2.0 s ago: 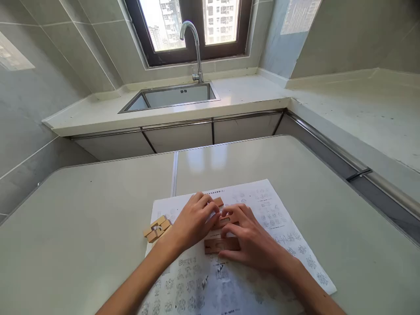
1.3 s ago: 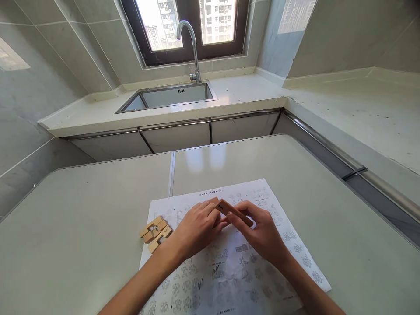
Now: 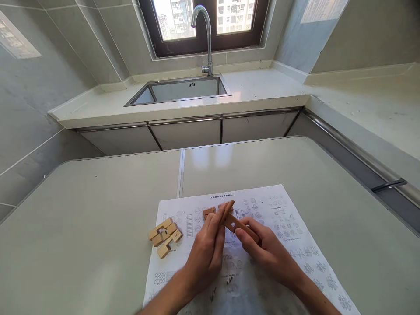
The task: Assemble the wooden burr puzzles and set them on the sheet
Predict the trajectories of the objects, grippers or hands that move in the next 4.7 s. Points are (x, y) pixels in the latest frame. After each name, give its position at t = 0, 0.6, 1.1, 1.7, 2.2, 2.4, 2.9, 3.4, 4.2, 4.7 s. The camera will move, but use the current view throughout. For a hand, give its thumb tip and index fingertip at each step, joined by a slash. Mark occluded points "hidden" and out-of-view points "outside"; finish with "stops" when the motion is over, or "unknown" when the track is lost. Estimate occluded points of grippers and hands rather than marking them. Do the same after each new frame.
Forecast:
dark notched wooden slat marked 1: (239, 227) (228, 220) (233, 220) (236, 215) (245, 210) (250, 208) (250, 207) (242, 213) (233, 218) (229, 220)
dark notched wooden slat marked 2: (226, 213) (236, 223) (238, 227) (241, 224) (246, 216) (250, 213) (252, 212) (243, 219) (240, 225) (239, 229)
dark notched wooden slat: (213, 213) (213, 213) (213, 213) (213, 213) (221, 215) (224, 223) (227, 224) (202, 229) (222, 227) (229, 232)
left hand: (222, 229)/(227, 203) (231, 241)/(241, 216) (228, 238)/(232, 230) (225, 236)/(228, 224) (216, 224)/(215, 221) (221, 226)/(219, 232) (215, 225)/(221, 228) (196, 212)/(210, 225) (208, 221)/(222, 226) (213, 224)/(227, 230)
right hand: (237, 229)/(238, 241) (236, 232)/(245, 252) (236, 235)/(236, 250) (239, 229)/(237, 244) (244, 221)/(240, 234) (251, 218)/(245, 230) (252, 216)/(250, 234) (246, 221)/(243, 239) (240, 230)/(239, 250) (235, 238)/(234, 257)

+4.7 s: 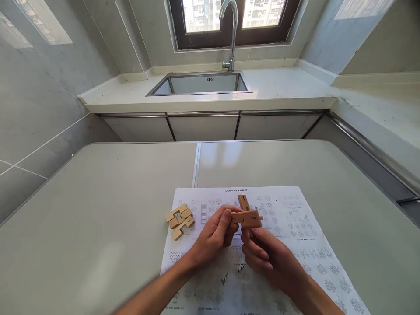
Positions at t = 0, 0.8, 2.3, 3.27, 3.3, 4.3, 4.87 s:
dark notched wooden slat marked 1: (245, 208) (246, 233) (303, 202) (309, 205) stops
dark notched wooden slat marked 2: (256, 218) (238, 236) (296, 191) (304, 197) stops
dark notched wooden slat: (247, 219) (256, 243) (309, 194) (312, 199) stops
light notched wooden block marked 1: (177, 213) (177, 213) (176, 215) (212, 233) (214, 232) (222, 221) (231, 234)
light notched wooden block: (180, 219) (180, 219) (180, 219) (220, 232) (221, 231) (230, 227) hidden
light notched wooden block marked 3: (183, 227) (183, 227) (183, 227) (228, 242) (230, 243) (244, 215) (232, 230)
left hand: (231, 210)/(242, 218) (239, 218)/(238, 234) (179, 238)/(171, 212) (217, 249)/(219, 222) (218, 247)/(220, 221) (231, 239)/(223, 205) (240, 257)/(232, 217)
right hand: (251, 225)/(248, 243) (242, 263)/(247, 285) (304, 196)/(304, 203) (240, 251)/(240, 233) (238, 256)/(236, 234) (255, 222)/(248, 218) (245, 238)/(240, 230)

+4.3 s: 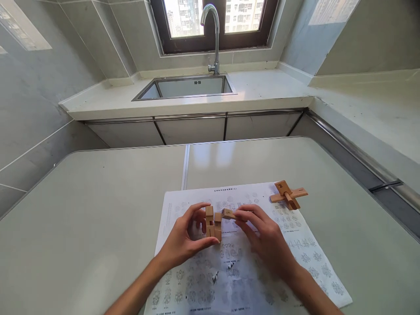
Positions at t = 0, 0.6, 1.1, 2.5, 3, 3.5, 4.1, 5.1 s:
light notched wooden block marked 1: (210, 222) (218, 233) (217, 237) (201, 216) (209, 224) (212, 229) (219, 255) (219, 244)
light notched wooden block: (218, 227) hidden hidden (218, 229) (221, 230) (224, 235) (228, 254) (220, 247)
light notched wooden block marked 3: (232, 214) (219, 230) (218, 231) (201, 210) (209, 216) (212, 221) (222, 246) (216, 241)
left hand: (219, 240)/(211, 207) (227, 256)/(220, 218) (226, 265)/(221, 224) (209, 232)/(201, 203) (218, 241)/(210, 207) (221, 250)/(214, 212) (225, 297)/(231, 236) (223, 259)/(226, 231)
right hand: (242, 221)/(235, 217) (232, 237)/(226, 230) (231, 236)/(225, 231) (223, 241)/(220, 225) (227, 237)/(222, 231) (232, 236)/(228, 226) (231, 256)/(232, 242) (228, 238)/(239, 259)

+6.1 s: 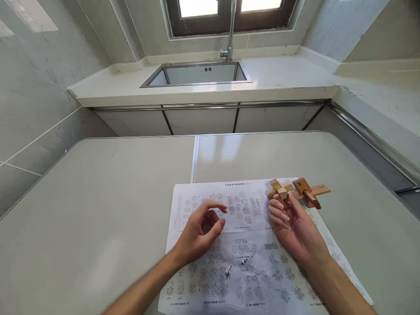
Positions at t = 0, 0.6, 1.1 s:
left hand: (223, 221)/(226, 213) (225, 221)/(229, 223) (226, 224)/(231, 226)
right hand: (285, 192)/(282, 199) (251, 213)/(256, 223) (238, 228)/(240, 236)

